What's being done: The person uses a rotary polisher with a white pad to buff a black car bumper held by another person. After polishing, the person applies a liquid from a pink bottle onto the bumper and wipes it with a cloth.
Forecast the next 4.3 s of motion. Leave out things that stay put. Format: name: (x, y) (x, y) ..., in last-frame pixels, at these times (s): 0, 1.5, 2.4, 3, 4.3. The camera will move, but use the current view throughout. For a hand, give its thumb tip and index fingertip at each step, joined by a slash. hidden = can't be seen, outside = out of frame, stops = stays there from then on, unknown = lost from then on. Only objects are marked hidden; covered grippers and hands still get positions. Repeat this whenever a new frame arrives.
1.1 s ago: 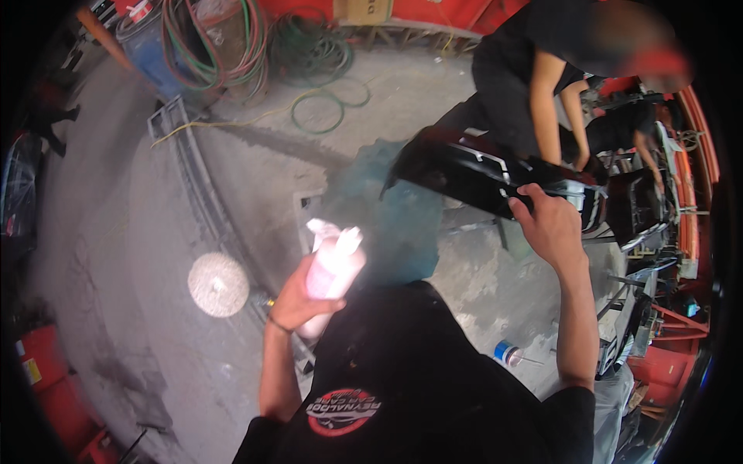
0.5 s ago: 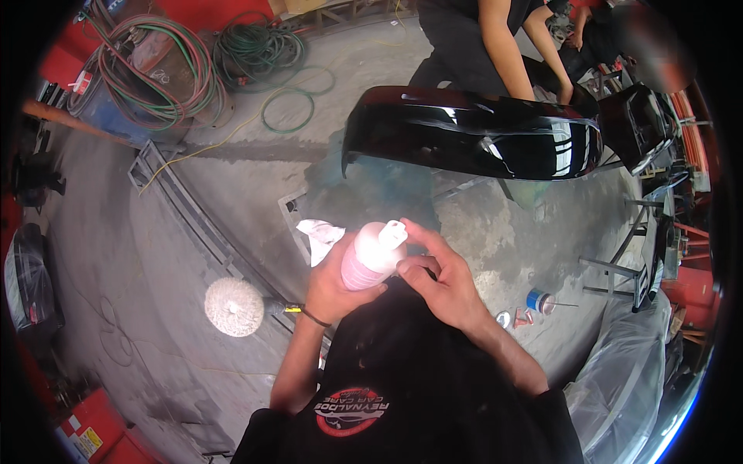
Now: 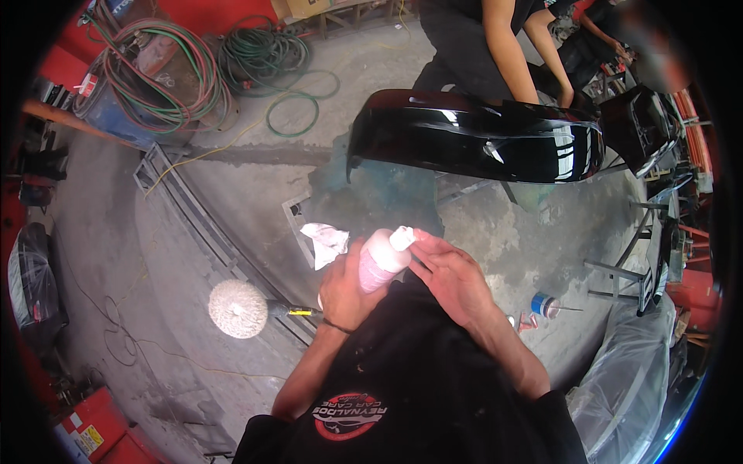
pink squeeze bottle with white cap: (376, 264) (442, 279) (453, 356) (487, 362) (529, 297)
left hand: (384, 282)/(359, 238) (467, 287)/(418, 253) (470, 358)/(455, 322) (501, 369)/(490, 334) (548, 294)/(508, 281)
right hand: (432, 258)/(418, 235) (594, 132)/(584, 120) (515, 303)/(477, 295) (544, 316)/(511, 311) (597, 126)/(574, 121)

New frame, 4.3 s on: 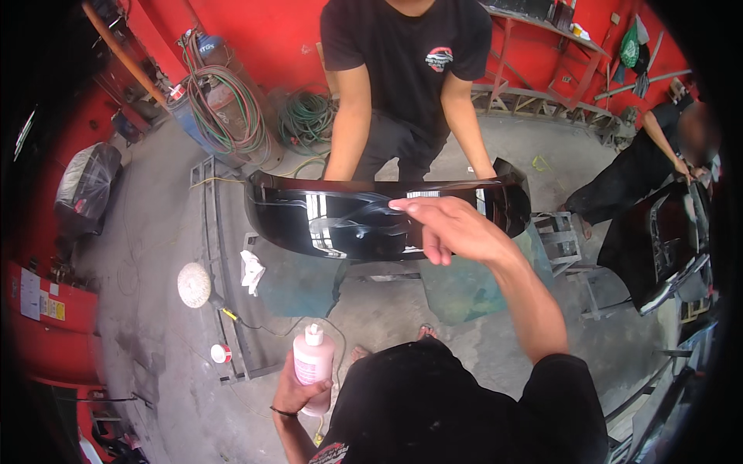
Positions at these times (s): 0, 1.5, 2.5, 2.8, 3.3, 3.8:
pink squeeze bottle with white cap: (313, 371) (305, 366) (441, 327) (415, 345) (373, 364) (418, 370)
left hand: (331, 382)/(309, 348) (313, 362)/(289, 341) (458, 355)/(443, 301) (440, 362)/(422, 313) (400, 379)/(381, 336) (437, 380)/(413, 342)
right hand: (425, 202)/(408, 201) (565, 220)/(542, 211) (505, 304)/(479, 277) (494, 321)/(457, 307) (464, 335)/(425, 325) (511, 312)/(484, 300)

